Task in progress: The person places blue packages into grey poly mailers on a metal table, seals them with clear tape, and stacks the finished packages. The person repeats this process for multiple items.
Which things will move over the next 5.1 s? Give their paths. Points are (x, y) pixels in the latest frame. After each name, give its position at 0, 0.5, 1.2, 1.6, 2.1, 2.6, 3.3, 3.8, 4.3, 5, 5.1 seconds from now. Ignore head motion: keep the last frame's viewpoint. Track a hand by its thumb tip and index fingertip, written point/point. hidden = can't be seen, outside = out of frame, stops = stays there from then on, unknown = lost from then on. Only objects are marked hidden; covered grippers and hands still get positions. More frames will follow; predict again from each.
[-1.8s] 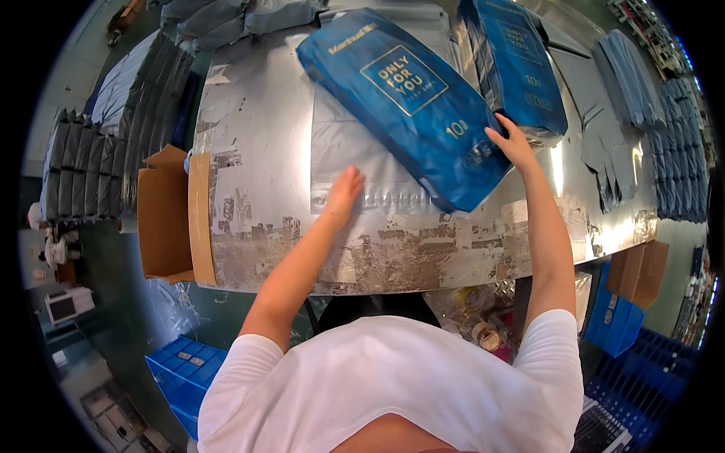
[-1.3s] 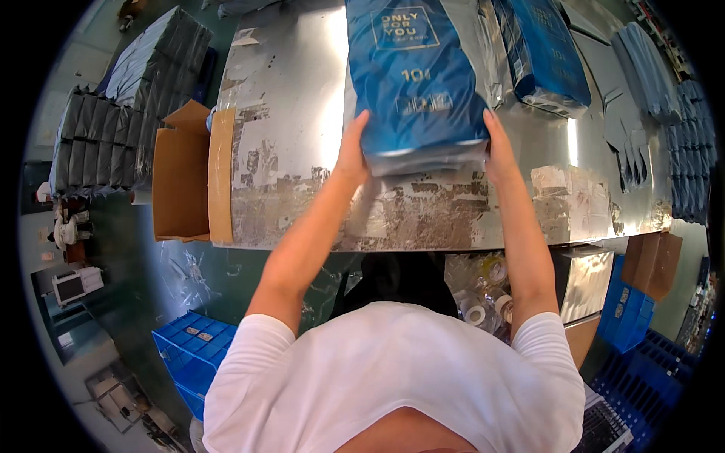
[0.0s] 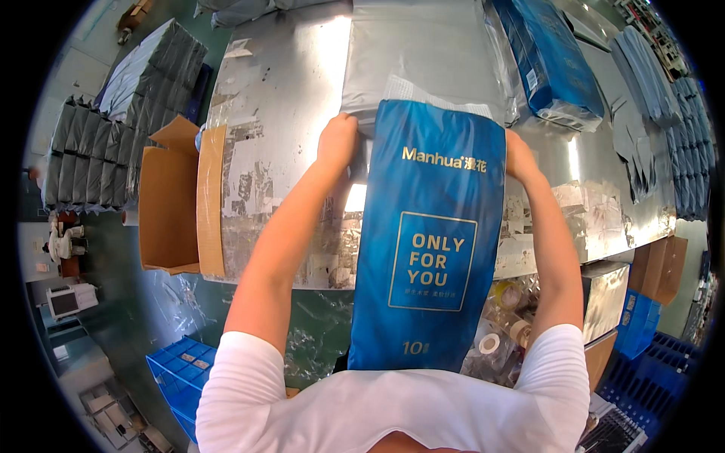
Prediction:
blue Manhua tissue package: (431, 243) (431, 243) (431, 243) (431, 236) (424, 231) (432, 158) (465, 129) (443, 141) (436, 167) hidden hidden
grey poly mailer: (419, 57) (423, 50) (431, 71) (434, 70) (424, 107) (422, 53) (451, 31) (438, 33) (431, 60) (434, 95) (435, 105)
left hand: (354, 131)/(354, 129) (365, 121)/(367, 122) (358, 150)/(354, 145) (369, 126)/(369, 128) (361, 196)/(357, 196) (353, 126)/(351, 129) (375, 187)/(386, 187) (369, 237)/(368, 237) (366, 146)/(356, 149) (368, 235)/(355, 241) (363, 252)/(351, 260)
right hand: (494, 143)/(493, 143) (476, 169)/(480, 144) (489, 155)/(488, 154) (493, 136)/(494, 139) (480, 198)/(478, 192) (485, 139)/(483, 141) (527, 212)/(524, 217) (494, 250)/(496, 249) (485, 153)/(489, 154) (493, 244)/(507, 247) (489, 271)/(507, 269)

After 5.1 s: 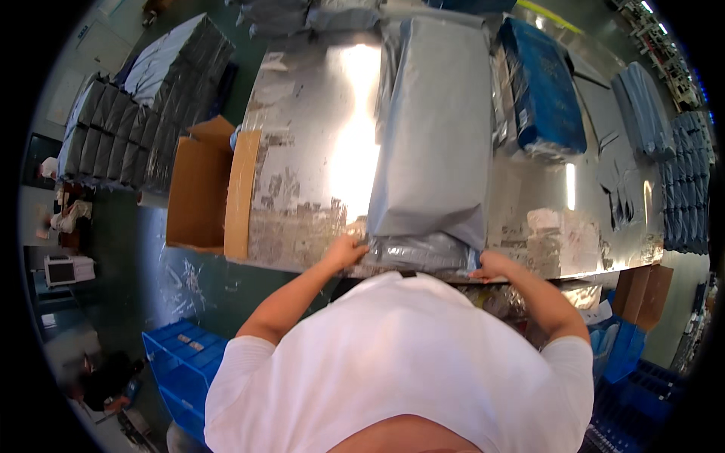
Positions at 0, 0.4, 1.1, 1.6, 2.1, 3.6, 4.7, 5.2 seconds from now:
grey poly mailer: (436, 136) (435, 155) (430, 161) (427, 159) (422, 142) (347, 15) stops
blue Manhua tissue package: (600, 345) (600, 345) (600, 345) (600, 345) (600, 345) hidden (575, 229) (445, 114)
blue Manhua tissue package: hidden (144, 360) (144, 360) (144, 360) (144, 360) (290, 95) (265, 128) (265, 128)
left hand: (367, 250)/(356, 256) (365, 253)/(366, 257) (355, 254)/(357, 258) (349, 236)/(365, 237) (349, 197)/(340, 215) (298, 44)/(288, 20) (406, 148)/(402, 133) (405, 164)/(404, 155)
right hand: (469, 276)/(486, 276) (372, 251)/(377, 246) (456, 288)/(455, 289) (474, 263)/(465, 255) (478, 239)/(476, 252) (404, 133)/(398, 111) (521, 220)/(510, 221) (497, 149)/(505, 140)

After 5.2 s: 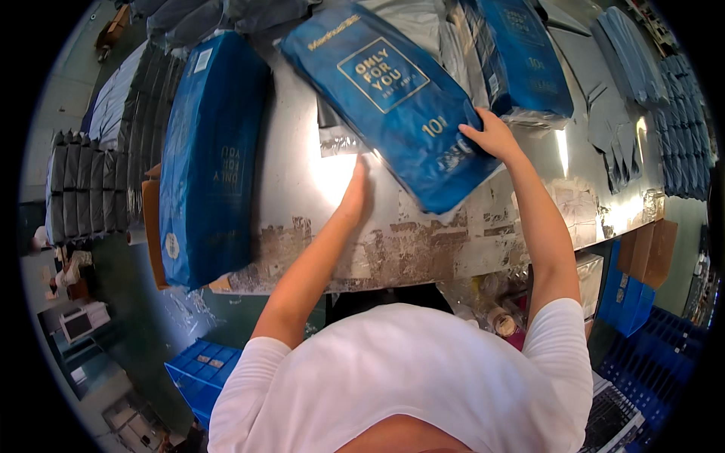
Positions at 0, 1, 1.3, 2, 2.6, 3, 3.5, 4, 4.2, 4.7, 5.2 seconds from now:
blue Manhua tissue package: (391, 102) (320, 180) (318, 182) (334, 155) (384, 201) (391, 202) (391, 202) (390, 225) (392, 294) hidden hidden
grey poly mailer: (340, 127) (340, 127) (340, 127) (340, 127) (340, 127) (372, 50) (380, 58) (384, 87) (385, 139) (387, 130) (389, 129)
left hand: (361, 164)/(360, 150) (302, 176)/(312, 181) (295, 175)/(304, 183) (296, 179)/(303, 185) (333, 212)/(336, 197) (326, 132)/(331, 121) (329, 108)/(331, 107) (340, 178)/(338, 179) (332, 282)/(334, 280) (339, 269)/(333, 271) (346, 258)/(342, 258)
right hand: (464, 128)/(474, 113) (476, 161)/(465, 167) (470, 162)/(459, 170) (447, 203)/(445, 183) (453, 194)/(441, 191) (444, 117)/(443, 103) (453, 95)/(453, 94) (452, 163)/(458, 164) (455, 268)/(455, 264) (464, 263)/(469, 266) (393, 215)/(396, 209)

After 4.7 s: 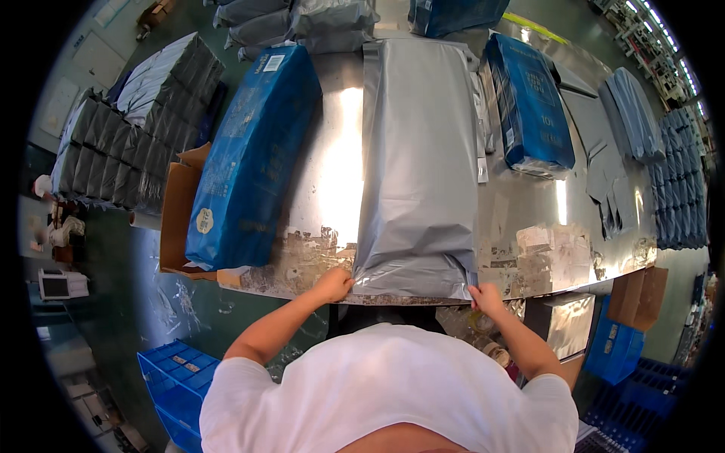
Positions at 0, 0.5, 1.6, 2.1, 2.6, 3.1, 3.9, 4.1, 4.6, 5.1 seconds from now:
grey poly mailer: (419, 164) (419, 166) (419, 191) (421, 197) (421, 198) (420, 194) (422, 195) (424, 179) (418, 141) (421, 134)
left hand: (354, 283)/(347, 285) (362, 274)/(357, 274) (332, 262)/(359, 258) (349, 271)/(374, 274) (381, 294)/(402, 286) (410, 282)/(424, 270) (352, 264)/(368, 267) (361, 253)/(369, 253) (349, 197)/(350, 215) (366, 170)/(371, 170)
right hand: (468, 293)/(472, 297) (411, 241)/(414, 237) (517, 297)/(515, 292) (464, 296)/(459, 288) (435, 311)/(433, 304) (461, 363)/(460, 360) (483, 275)/(469, 271) (479, 263)/(471, 258) (471, 209)/(469, 224) (463, 179)/(452, 178)

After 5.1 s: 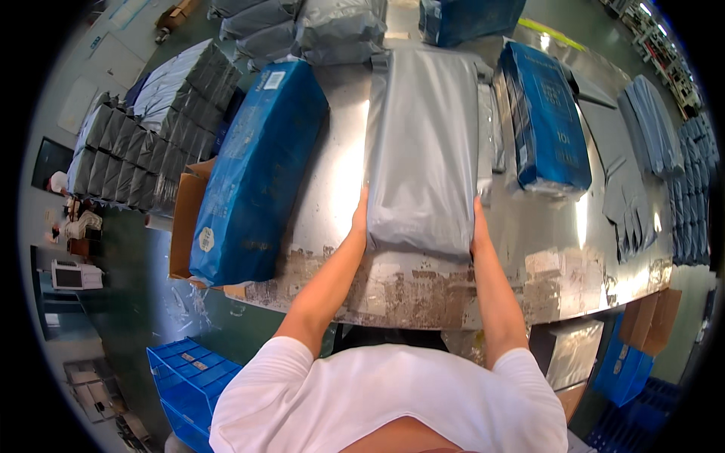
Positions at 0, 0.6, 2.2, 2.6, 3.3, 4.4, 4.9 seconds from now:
grey poly mailer: (423, 153) outside outside stops
blue Manhua tissue package: (256, 170) (256, 170) (419, 244) (421, 174) (460, 193) (422, 262) (421, 262)
grey poly mailer: hidden (395, 101) (395, 101) (395, 101) (395, 101) (395, 101) (412, 134)
left hand: (365, 192)/(372, 191) outside (313, 231)/(380, 235) (362, 236)/(370, 214) (394, 228)/(383, 174) (366, 253)/(375, 246) (359, 173)/(361, 172)
right hand: (468, 200)/(457, 198) outside (485, 224)/(424, 204) (467, 214)/(464, 199) (541, 225)/(520, 208) (481, 263)/(464, 262) (471, 179)/(472, 172)

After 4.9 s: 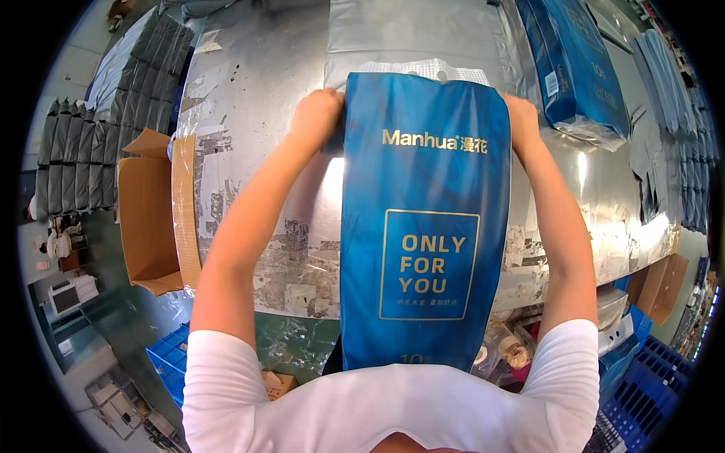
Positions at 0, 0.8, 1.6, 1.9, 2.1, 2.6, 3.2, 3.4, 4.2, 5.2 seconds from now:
blue Manhua tissue package: (425, 226) (425, 226) (422, 225) (416, 223) (412, 276) hidden hidden hidden hidden hidden
grey poly mailer: (413, 34) (416, 12) (437, 31) (449, 71) (469, 244) (508, 302) (320, 407) outside hidden outside
left hand: (332, 109)/(335, 107) (343, 101)/(341, 98) (340, 124)/(336, 130) (343, 194)/(341, 188) (346, 274)/(346, 267) (337, 261)/(330, 255) (340, 268)/(340, 271) (341, 278)/(345, 278) (317, 256)/(340, 252) (332, 148)/(336, 153)
right hand: (490, 113)/(490, 104) (505, 105)/(506, 105) (504, 127)/(504, 122) (485, 202)/(483, 199) (474, 277)/(473, 270) (472, 298)/(483, 303) (437, 242)/(443, 237) (371, 282)/(377, 275) (510, 278)/(498, 269) (495, 156)/(479, 154)

